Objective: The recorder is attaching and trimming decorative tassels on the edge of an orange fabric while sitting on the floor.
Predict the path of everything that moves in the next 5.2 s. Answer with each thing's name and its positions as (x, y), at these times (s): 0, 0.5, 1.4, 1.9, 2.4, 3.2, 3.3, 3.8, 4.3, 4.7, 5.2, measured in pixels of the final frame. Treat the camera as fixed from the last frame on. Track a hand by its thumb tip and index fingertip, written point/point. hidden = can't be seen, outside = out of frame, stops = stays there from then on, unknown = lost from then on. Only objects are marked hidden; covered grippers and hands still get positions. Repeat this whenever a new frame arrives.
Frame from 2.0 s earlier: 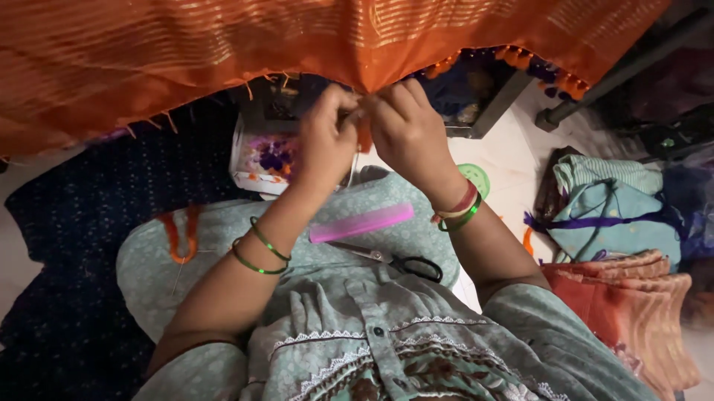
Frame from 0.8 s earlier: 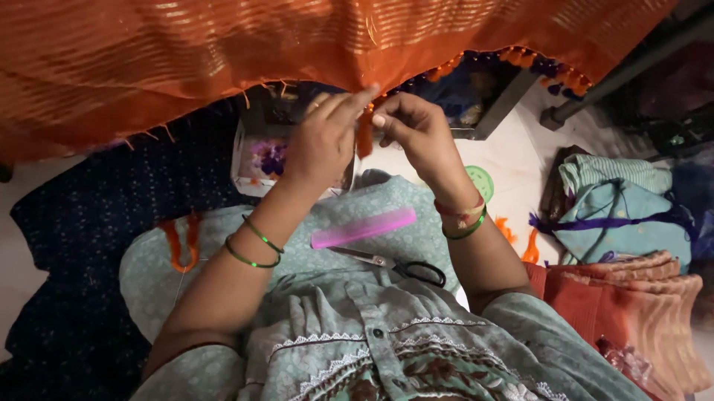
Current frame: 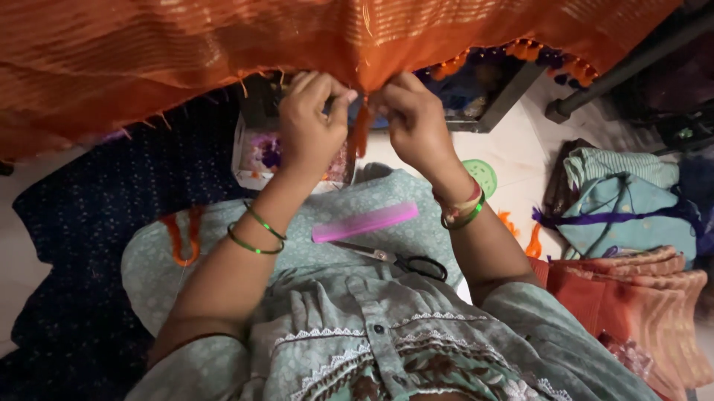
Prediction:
black-handled scissors: (393, 258) (393, 258) (393, 258) (393, 258) (393, 258) (393, 258) (393, 258) (393, 258) (393, 258) (384, 255) (434, 239)
orange thread bundle: (360, 130) (373, 108) (372, 130) (367, 134) (363, 137) (374, 128) (375, 126) (375, 109) (358, 114) (353, 93) (352, 90)
left hand: (350, 95)/(339, 102) (374, 111)/(368, 112) (365, 104)/(363, 105) (374, 107)/(366, 104) (378, 109)/(371, 105) (366, 93)/(360, 94) (366, 90)/(358, 92) (369, 120)/(365, 118) (357, 108)/(354, 110) (352, 99)/(349, 101) (353, 85)/(347, 85)
right hand: (398, 118)/(377, 111) (390, 123)/(388, 110) (379, 108)/(369, 93) (388, 104)/(385, 93) (409, 98)/(412, 85) (407, 97)/(416, 97) (401, 99)/(411, 99) (376, 129)/(383, 130) (398, 245)/(387, 235) (416, 287)/(402, 264) (463, 267)/(451, 257)

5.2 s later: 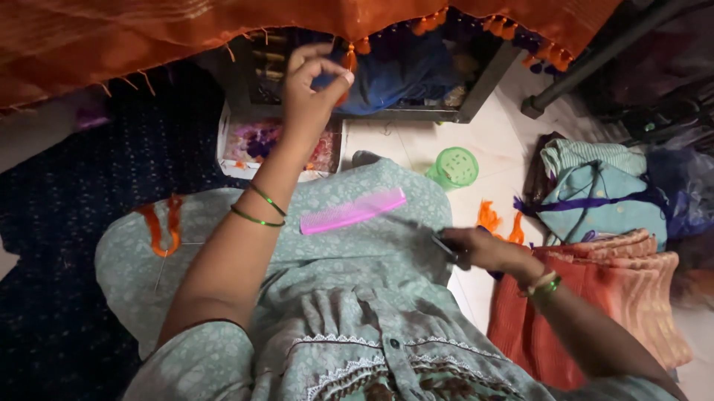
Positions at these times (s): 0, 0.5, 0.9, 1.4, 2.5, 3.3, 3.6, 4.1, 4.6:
black-handled scissors: (430, 234) (418, 148) (411, 147) (405, 128) (376, 219) (440, 116) (420, 94) (419, 92) (413, 140)
orange fabric with gold stripes: (312, 13) (289, 19) (281, 22) (281, 28) (310, 12) (286, 33) (289, 31) (295, 26) (366, 24)
orange thread bundle: (346, 82) (334, 101) (328, 65) (326, 65) (343, 97) (329, 102) (334, 99) (339, 103) (315, 132)
left hand: (348, 78)/(341, 78) (325, 67)/(317, 70) (317, 72)/(310, 72) (317, 75)/(309, 80) (345, 62)/(344, 53) (332, 74)/(341, 74) (336, 82)/(337, 91) (342, 81)/(334, 96) (314, 109)/(317, 109)
right hand: (454, 260)/(442, 250) (433, 189)/(440, 180) (432, 180)/(435, 176) (431, 164)/(434, 161) (399, 240)/(392, 223) (452, 158)/(469, 132) (439, 139)/(455, 105) (436, 136)/(450, 107) (432, 176)/(437, 158)

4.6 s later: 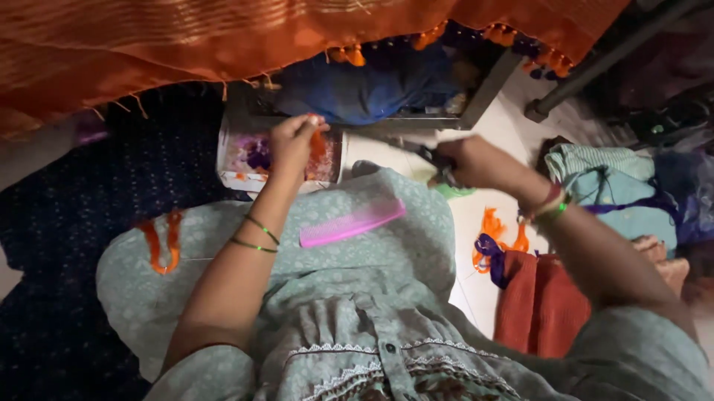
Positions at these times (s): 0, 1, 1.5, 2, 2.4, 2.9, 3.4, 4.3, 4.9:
black-handled scissors: (415, 149) (380, 231) (418, 239) stops
orange fabric with gold stripes: (315, 25) (315, 25) (315, 25) (315, 25) (315, 25) (315, 25) (315, 25) (336, 36) (346, 27)
orange thread bundle: (318, 141) (351, 165) (324, 166) (343, 166) (395, 152) (381, 166) (411, 175) (414, 177) (471, 186)
left hand: (316, 119)/(319, 118) (340, 138)/(353, 144) (316, 167)/(308, 147) (343, 184)/(343, 174) (344, 187)/(336, 169) (353, 188)/(345, 187) (376, 88)/(371, 66) (379, 88)/(375, 82) (358, 83)/(346, 69)
right hand: (435, 183)/(440, 166) (358, 212)/(350, 193) (369, 164)/(367, 157) (355, 162)/(354, 159) (409, 136)/(409, 131) (432, 122)/(432, 124) (438, 132)/(439, 129) (446, 133)/(448, 133) (506, 144)/(508, 144)

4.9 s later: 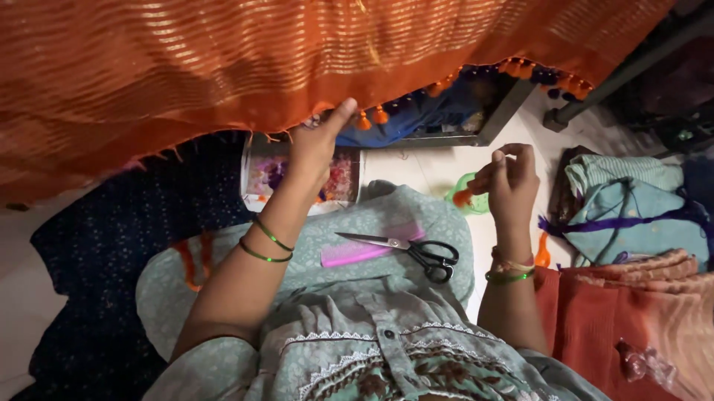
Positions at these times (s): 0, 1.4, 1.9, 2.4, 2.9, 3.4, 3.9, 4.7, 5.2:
black-handled scissors: (406, 246) (406, 246) (406, 246) (406, 246) (400, 244) (402, 264) (393, 270) stops
pink comb: (371, 247) (371, 247) (371, 247) (371, 247) (371, 247) (371, 247) (357, 235) (493, 205) (437, 206)
orange thread bundle: (466, 194) (403, 178) (386, 186) (370, 208) (325, 187) (315, 190) (327, 197) (441, 219) (433, 230)
left hand: (349, 103)/(338, 91) (383, 207)/(377, 172) (358, 209)/(351, 209) (375, 204)/(378, 198) (327, 181)/(329, 183) (313, 180)/(314, 175) (318, 187)/(319, 182) (444, 213)/(441, 208) (421, 239)/(420, 239)
right hand: (497, 152)/(499, 151) (407, 162)/(408, 156) (450, 145)/(449, 145) (380, 186)/(383, 183) (405, 257)/(402, 233) (405, 282)/(402, 258) (386, 246)/(374, 223) (493, 244)/(500, 234) (461, 241)/(463, 236)

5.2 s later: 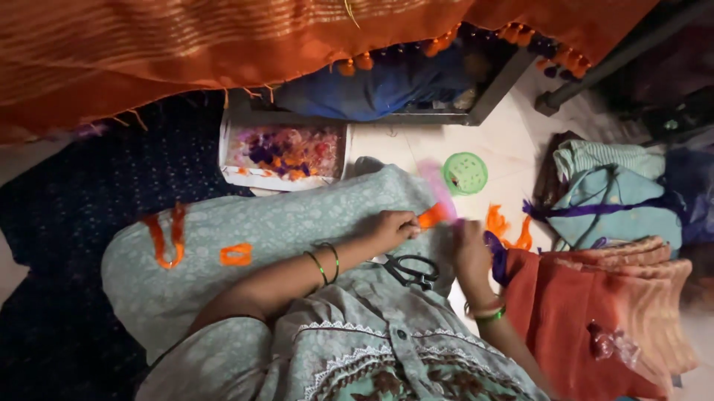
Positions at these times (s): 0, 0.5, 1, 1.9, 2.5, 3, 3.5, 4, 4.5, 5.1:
pink comb: (442, 197) (456, 199) (489, 202) (404, 262) stops
orange fabric with gold stripes: (315, 31) (315, 31) (315, 31) (315, 31) (315, 31) (350, 62) (344, 71) (346, 75) (345, 72) (355, 66)
orange thread bundle: (430, 217) (433, 219) (420, 218) (416, 199) (411, 179) (408, 158) (397, 133) (393, 129) (384, 139) (373, 150)
left hand: (417, 226)/(416, 226) (414, 228)/(413, 229) (401, 209)/(401, 209) (379, 198)/(379, 192) (361, 107)/(346, 70) (370, 117)/(365, 104) (372, 124)/(365, 114) (374, 127)/(371, 120) (371, 130)/(371, 122) (385, 101)/(395, 94)
right hand: (457, 230)/(460, 225) (469, 229)/(466, 231) (479, 229)/(478, 230) (395, 178)/(394, 175) (438, 152)/(439, 146) (407, 124)/(398, 113) (409, 118)/(392, 104) (408, 116)/(394, 108) (390, 134)/(379, 119) (415, 122)/(419, 113)

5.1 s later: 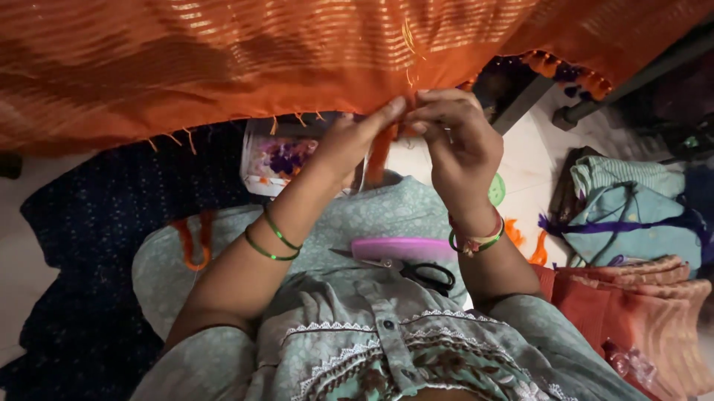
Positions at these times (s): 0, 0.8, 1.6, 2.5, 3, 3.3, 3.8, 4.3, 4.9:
orange fabric with gold stripes: (357, 53) (359, 58) (366, 58) (369, 63) (363, 64) (360, 63) (364, 69) (354, 64) (354, 58)
orange thread bundle: (380, 150) (389, 148) hidden (400, 139) (430, 91) (430, 90) (437, 125) (379, 126) (388, 104)
thin needle: hidden hidden (428, 111) (436, 95) (490, 60) (497, 61) hidden hidden hidden
left hand: (393, 106)/(403, 100) (404, 113)/(416, 111) (408, 116)/(413, 120) (407, 105)/(418, 99) (397, 105)/(405, 112) (393, 105)/(402, 112) (395, 126)/(403, 113) (376, 122)/(389, 121) (382, 106)/(390, 107)
right hand: (419, 124)/(423, 115) (431, 110)/(440, 105) (443, 100)/(454, 100) (459, 77)/(476, 77) (522, 46)/(539, 49) (530, 52)/(543, 56) (537, 109)/(532, 109) (415, 163)/(402, 152) (386, 121)/(379, 124)

